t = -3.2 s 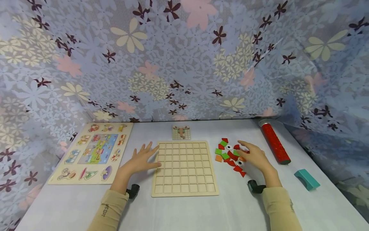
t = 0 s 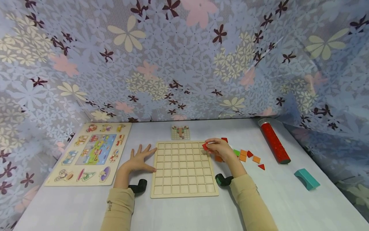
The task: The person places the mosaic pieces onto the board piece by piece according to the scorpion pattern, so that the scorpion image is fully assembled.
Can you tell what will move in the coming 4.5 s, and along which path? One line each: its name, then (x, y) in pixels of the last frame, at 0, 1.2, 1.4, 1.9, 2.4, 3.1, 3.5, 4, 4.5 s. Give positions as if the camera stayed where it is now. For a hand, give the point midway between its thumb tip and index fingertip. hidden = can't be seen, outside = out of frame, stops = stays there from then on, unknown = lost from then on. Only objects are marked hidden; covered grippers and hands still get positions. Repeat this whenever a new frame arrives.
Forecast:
right hand: (210, 143) (209, 148) (209, 148) (208, 149) (209, 149) (211, 144) (218, 139) (223, 143) (221, 149)

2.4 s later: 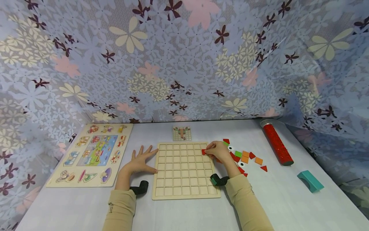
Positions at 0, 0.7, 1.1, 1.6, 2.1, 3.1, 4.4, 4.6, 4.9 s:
green square mosaic piece: (220, 153) (220, 153) (220, 153) (220, 153) (220, 152) (216, 147) (198, 151) stops
right hand: (210, 150) (213, 145) (220, 140) (225, 144) (223, 150) (219, 146) (202, 149) stops

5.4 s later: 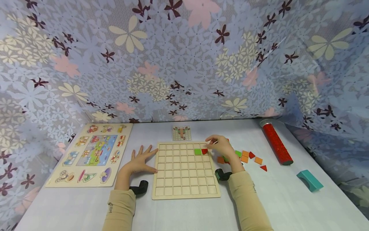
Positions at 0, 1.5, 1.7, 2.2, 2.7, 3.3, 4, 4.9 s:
red quarter-circle mosaic piece: hidden (222, 148) (222, 148) (221, 148) (209, 145) (201, 146) (198, 144) (197, 146)
right hand: (210, 143) (223, 149) (223, 149) (222, 149) (210, 146) (202, 146) (199, 140) (200, 145)

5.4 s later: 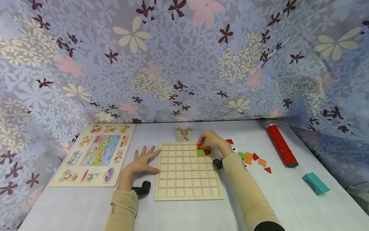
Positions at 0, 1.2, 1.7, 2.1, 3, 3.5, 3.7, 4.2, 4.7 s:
round white eye mosaic piece: (235, 150) (235, 150) (235, 150) (235, 150) (234, 147) (223, 142) (218, 141) (207, 140) (196, 142)
right hand: (205, 146) (212, 139) (224, 138) (232, 141) (233, 144) (225, 140) (222, 140) (210, 139) (200, 140)

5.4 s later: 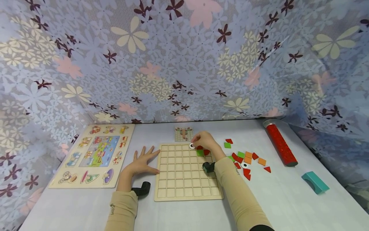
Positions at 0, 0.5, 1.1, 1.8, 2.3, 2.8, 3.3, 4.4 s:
right hand: (197, 144) (196, 146) (196, 144) (204, 139) (218, 137) (228, 136) (232, 141) (234, 138)

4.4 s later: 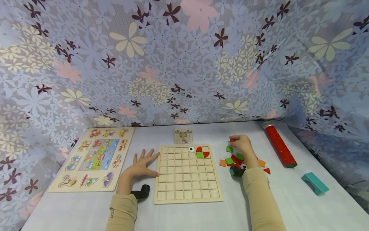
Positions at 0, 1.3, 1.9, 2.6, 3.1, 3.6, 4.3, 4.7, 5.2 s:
red quarter-circle mosaic piece: (232, 139) (204, 143) (193, 152) (192, 155) stops
right hand: (233, 140) (207, 141) (197, 151) (196, 155) (199, 150) (207, 147) (219, 142) (226, 142) (234, 144)

